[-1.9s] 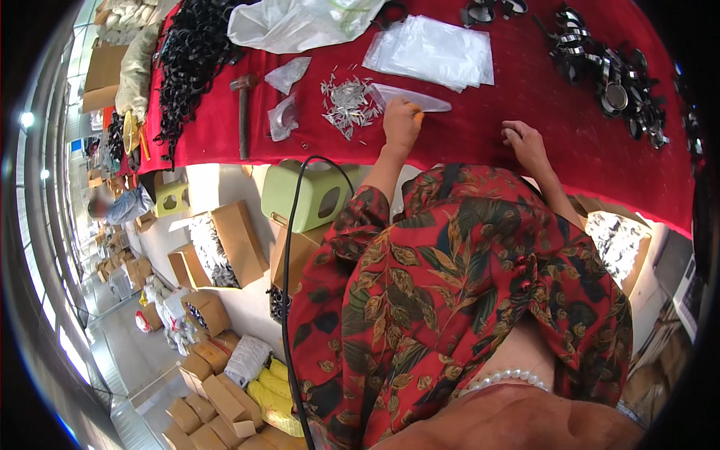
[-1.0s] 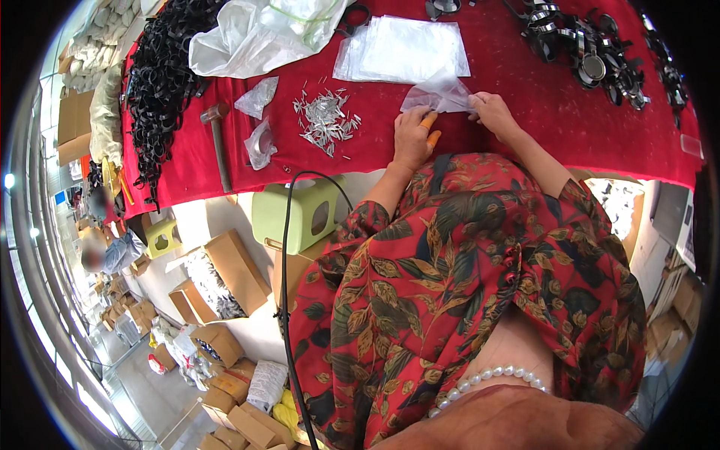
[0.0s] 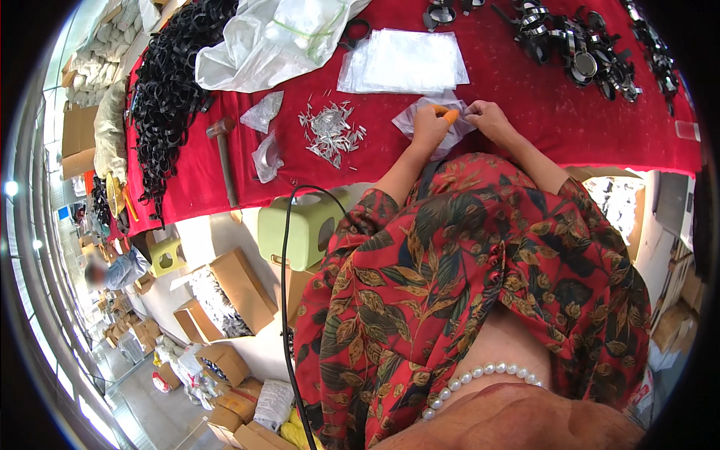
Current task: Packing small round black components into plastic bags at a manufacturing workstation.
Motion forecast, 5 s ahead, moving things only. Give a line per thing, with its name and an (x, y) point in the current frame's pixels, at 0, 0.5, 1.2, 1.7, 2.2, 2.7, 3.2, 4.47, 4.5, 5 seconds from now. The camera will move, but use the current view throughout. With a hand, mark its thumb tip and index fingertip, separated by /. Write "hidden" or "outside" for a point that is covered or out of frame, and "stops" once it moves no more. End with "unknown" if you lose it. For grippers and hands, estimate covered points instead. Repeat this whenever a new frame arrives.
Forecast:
small clear plastic bag: (433, 121) (450, 117) (439, 115) (443, 116) (443, 115) (439, 115) (438, 117) (422, 106) (422, 106) (413, 108)
round black component: hidden hidden hidden (495, 98) (486, 95) (481, 105) (452, 118) (427, 108) (426, 107) (414, 110)
left hand: (455, 114)/(449, 115) (454, 111)/(450, 116) (454, 122)/(449, 120) (453, 122)/(451, 118) (463, 120)/(450, 111) (456, 116)/(451, 114) (450, 122)/(445, 117) (441, 138)/(439, 133) (442, 140)/(440, 134) (431, 137)/(429, 131)
right hand: (468, 117)/(468, 115) (481, 118)/(483, 118) (527, 52)/(532, 47) (521, 131)/(518, 124) (502, 110)/(508, 107) (501, 122)/(500, 114) (472, 131)/(474, 117) (453, 119)/(450, 118) (451, 118)/(448, 118) (438, 127)/(434, 118)

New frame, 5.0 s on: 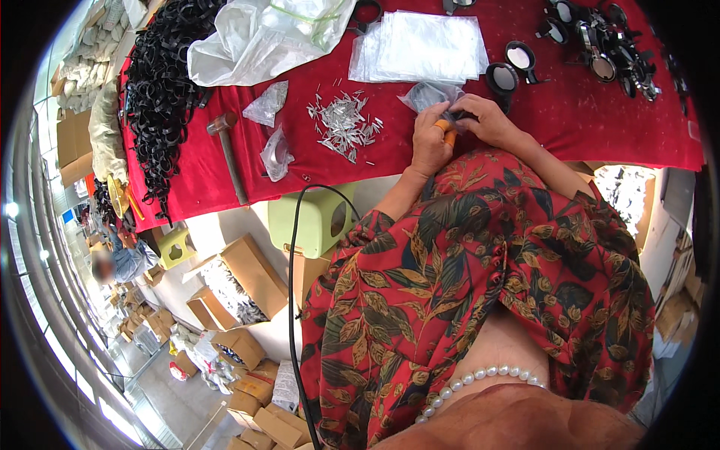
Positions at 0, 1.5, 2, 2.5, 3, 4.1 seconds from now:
small clear plastic bag: (433, 99) (422, 112) stops
round black component: (502, 78) (515, 78) (527, 72) (549, 84) (548, 74) (552, 58)
small clear plastic bag: hidden (453, 49) (465, 74) (453, 77) (467, 77) (464, 79)
left hand: (452, 130)/(450, 124) (475, 63)/(470, 57) (473, 99)/(462, 91) (466, 90)/(454, 91) (487, 93)/(472, 86) (484, 94)/(472, 86)
right hand: (461, 121)/(457, 111) (524, 109)/(521, 94) (522, 109)/(514, 92) (547, 117)/(539, 111) (537, 120)/(536, 103) (532, 104)/(535, 95)

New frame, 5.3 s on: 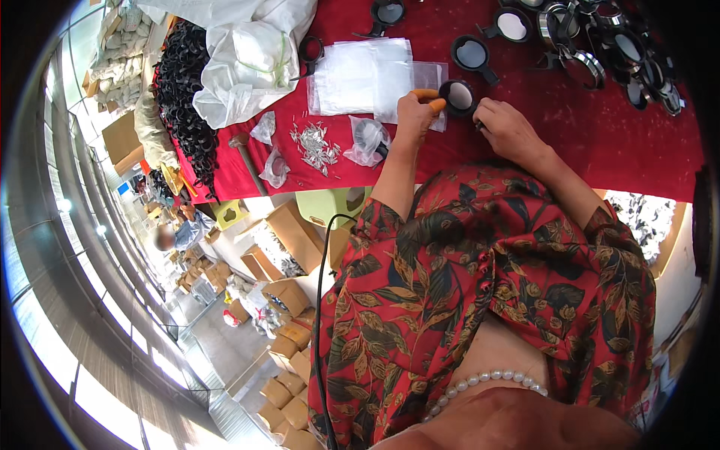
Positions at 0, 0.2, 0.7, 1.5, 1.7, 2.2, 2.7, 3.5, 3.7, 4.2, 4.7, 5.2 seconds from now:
round black component: (458, 96) (454, 91) (466, 90) (450, 102) (453, 99) (443, 101) (443, 98) (427, 112) (426, 98) (439, 96) (414, 109) (374, 126)
small clear plastic bag: (416, 92) (416, 92) (416, 92) (422, 91) (418, 92) (421, 93) (420, 92) (424, 98) (422, 97) (436, 96) (413, 116) (373, 133)
left hand: (446, 101)/(437, 95) (445, 107)/(435, 98) (434, 97)/(427, 94) (427, 88)/(425, 92) (428, 90)/(421, 97) (419, 92)/(421, 96) (426, 107)/(421, 101) (439, 129)/(436, 120) (448, 142)/(446, 133) (452, 147)/(446, 133) (357, 168)/(356, 168) (388, 141)/(375, 135)
right hand: (484, 129)/(483, 122) (480, 122)/(477, 114) (493, 125)/(493, 115) (481, 129)/(479, 122) (479, 129)/(477, 121) (472, 133)/(470, 125) (472, 123)/(468, 120) (457, 136)/(453, 133) (458, 124)/(457, 117) (466, 124)/(458, 112) (448, 125)/(444, 122) (399, 137)/(398, 134)

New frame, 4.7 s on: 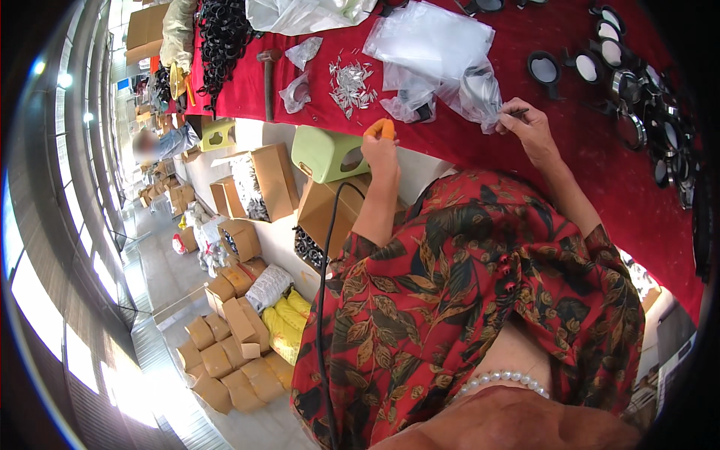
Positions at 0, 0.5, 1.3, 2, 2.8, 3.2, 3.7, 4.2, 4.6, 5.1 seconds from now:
small clear plastic bag: (408, 103) (414, 100) (436, 97) (306, 99) stops
round black component: (414, 103) (418, 102) (442, 99) (307, 100) stops
round black component: (478, 88) (433, 86) (445, 89) (310, 94) stops
small clear plastic bag: (475, 93) (429, 91) (442, 91) (311, 93) (309, 90) stops
small clear plastic bag: hidden hidden hidden (422, 47) (430, 80) (429, 121) (456, 102) (455, 99) stops
left hand: (388, 122)/(386, 122) (430, 110)/(418, 100) (441, 101)/(431, 88) (310, 104)/(293, 96) (319, 105)/(290, 91) (428, 97)/(435, 91) (428, 80)/(429, 78) (430, 85)/(424, 80) (482, 103)/(474, 93) (475, 94)/(473, 94)
right hand: (504, 116)/(500, 113) (451, 106)/(451, 104) (440, 138)/(441, 128) (425, 47)/(433, 41) (453, 75)/(450, 74) (442, 102)/(444, 101) (500, 105)/(494, 105) (488, 92)/(488, 92) (482, 93)/(483, 94) (559, 117)/(575, 111)

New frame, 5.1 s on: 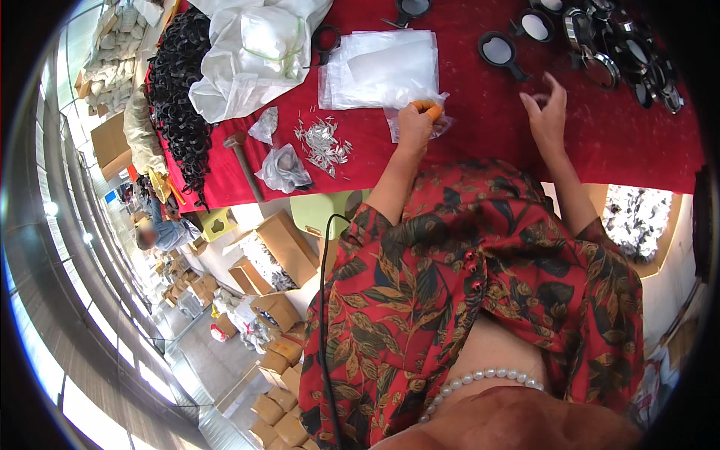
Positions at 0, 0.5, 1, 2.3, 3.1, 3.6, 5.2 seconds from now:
round black component: (496, 49) (452, 104) (469, 80) (468, 98) (429, 95) (388, 107) (286, 163)
small clear plastic bag: (419, 118) (408, 121) (417, 124) (440, 120) (423, 102) (376, 117) (284, 164)
round black component: (414, 4) (414, 4) (414, 4) (414, 4) (414, 4) (414, 4) (414, 24)
left hand: (440, 106)/(439, 106) (432, 105)/(429, 105) (427, 107)/(427, 106) (433, 106)/(431, 106) (459, 133)/(458, 124) (412, 115)/(412, 111) (307, 167)/(309, 168)
right hand: (527, 92)/(539, 78) (485, 127)/(487, 116) (491, 116)/(501, 103) (491, 111)/(494, 99) (461, 112)/(462, 105) (421, 127)/(420, 114) (438, 47)/(436, 42)

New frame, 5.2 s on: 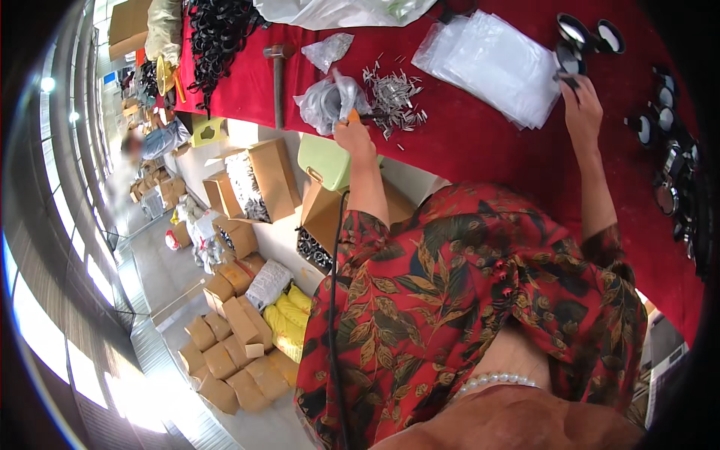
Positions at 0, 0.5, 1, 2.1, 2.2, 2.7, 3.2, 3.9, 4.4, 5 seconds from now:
round black component: (569, 57) (580, 100) (586, 117) (586, 112) (586, 113) (560, 120) (563, 123) (550, 105) (547, 106) (513, 134)
small clear plastic bag: hidden hidden (519, 80) (505, 96) (503, 96) (505, 93) (515, 93) (520, 94) (516, 94) (484, 97)
left hand: (352, 113)/(352, 115) (355, 133)/(343, 132) (540, 111)/(540, 97) (521, 104)/(514, 101) (519, 105)/(513, 99) (518, 106)/(514, 99) (522, 108)/(518, 101) (518, 119)/(520, 111) (524, 138)/(519, 122) (492, 129)/(499, 122)
right hand: (563, 84)/(564, 77) (574, 133)/(574, 123) (576, 149)/(581, 145) (571, 146)/(578, 144) (570, 149)/(578, 146) (554, 156)/(557, 153) (555, 158)/(555, 157) (549, 144)/(554, 138) (542, 144)/(549, 140) (545, 148)/(551, 125)

